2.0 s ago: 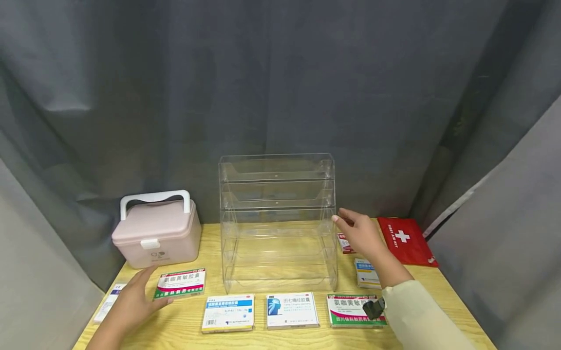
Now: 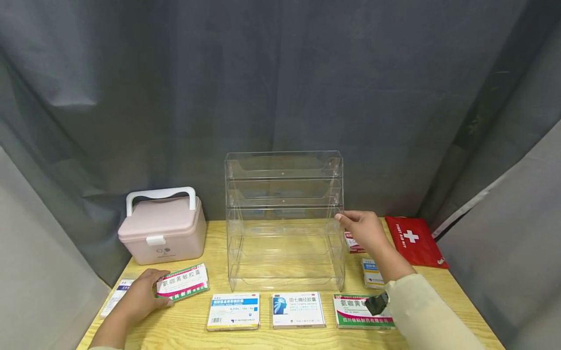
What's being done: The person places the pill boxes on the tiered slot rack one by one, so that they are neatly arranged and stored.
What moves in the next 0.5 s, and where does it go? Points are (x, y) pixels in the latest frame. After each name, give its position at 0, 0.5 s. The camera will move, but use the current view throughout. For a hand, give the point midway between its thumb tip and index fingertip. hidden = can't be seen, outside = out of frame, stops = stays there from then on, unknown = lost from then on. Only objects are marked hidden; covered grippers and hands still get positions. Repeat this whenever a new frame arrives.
left hand: (184, 283) (171, 277)

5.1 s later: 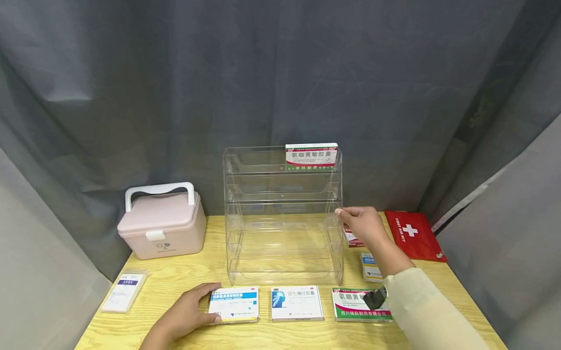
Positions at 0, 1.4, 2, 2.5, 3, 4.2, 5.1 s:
blue, yellow and white pill box: hidden (236, 280) (242, 161) (252, 139) (251, 142) (255, 156) (255, 156)

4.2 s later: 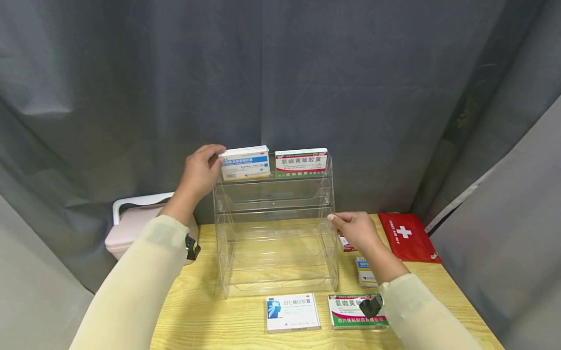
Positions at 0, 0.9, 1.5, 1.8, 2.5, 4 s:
white pill box with blue head picture: (293, 313) (293, 313) (291, 312) (294, 315) (296, 314) (267, 206)
left hand: (233, 154) (264, 283) (283, 304) (286, 308) (287, 309) (254, 208)

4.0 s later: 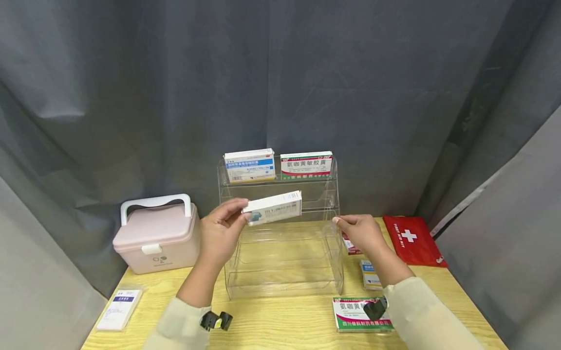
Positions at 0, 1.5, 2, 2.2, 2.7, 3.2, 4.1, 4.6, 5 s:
white pill box with blue head picture: (273, 208) (307, 194) stops
green, pink and white pill box: (361, 314) (361, 314) (361, 314) (361, 314) (361, 314) (363, 315) (330, 318) (303, 315) (283, 282)
left hand: (260, 210) (294, 187) (290, 185) (290, 195) (343, 286) (349, 310) (320, 310) (296, 301) (271, 272)

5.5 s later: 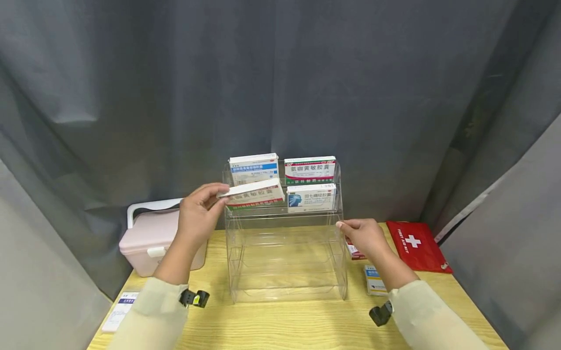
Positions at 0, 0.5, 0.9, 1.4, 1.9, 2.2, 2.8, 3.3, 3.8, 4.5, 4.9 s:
left hand: (240, 196) (245, 184) (249, 188) (251, 189) (250, 192) (241, 196) (240, 218) stops
right hand: (344, 223) (344, 224) (344, 223) (345, 223) (345, 223) (345, 222) (345, 223) (367, 235) (419, 272) (406, 280) (408, 285)

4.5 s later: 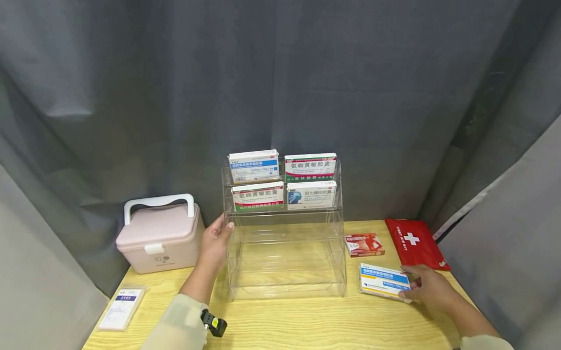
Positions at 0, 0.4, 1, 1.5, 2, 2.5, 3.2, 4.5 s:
blue, yellow and white pill box: (386, 282) (387, 283) (385, 241) (304, 218) (275, 223) (257, 222) stops
small red medicine box: (364, 245) (364, 245) (364, 245) (364, 245) (364, 245) (364, 245) (364, 245) (367, 263)
right hand: (404, 277) (406, 282) (413, 241) (333, 217) (302, 216) (285, 214) (359, 219) (383, 268)

